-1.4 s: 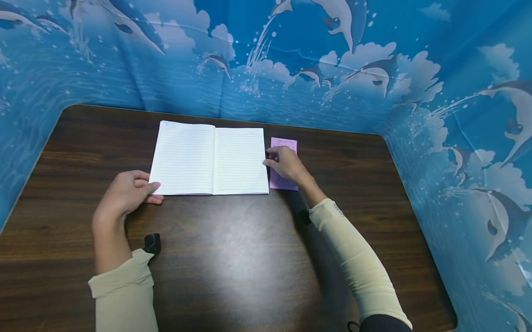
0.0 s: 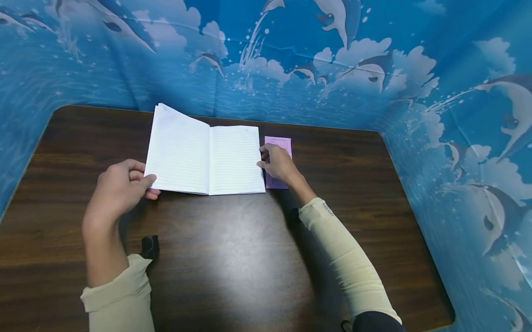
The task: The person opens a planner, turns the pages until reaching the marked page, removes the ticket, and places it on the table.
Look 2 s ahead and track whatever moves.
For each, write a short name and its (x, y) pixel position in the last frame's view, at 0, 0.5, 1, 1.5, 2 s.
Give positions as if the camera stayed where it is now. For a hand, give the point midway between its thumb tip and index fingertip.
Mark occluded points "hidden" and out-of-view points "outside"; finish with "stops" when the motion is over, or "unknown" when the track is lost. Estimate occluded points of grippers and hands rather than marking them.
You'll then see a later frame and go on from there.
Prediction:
lined planner with green cover: (208, 158) (212, 157) (223, 158) (236, 157) hidden
left hand: (146, 174) (159, 169) (190, 162) (219, 160) unknown

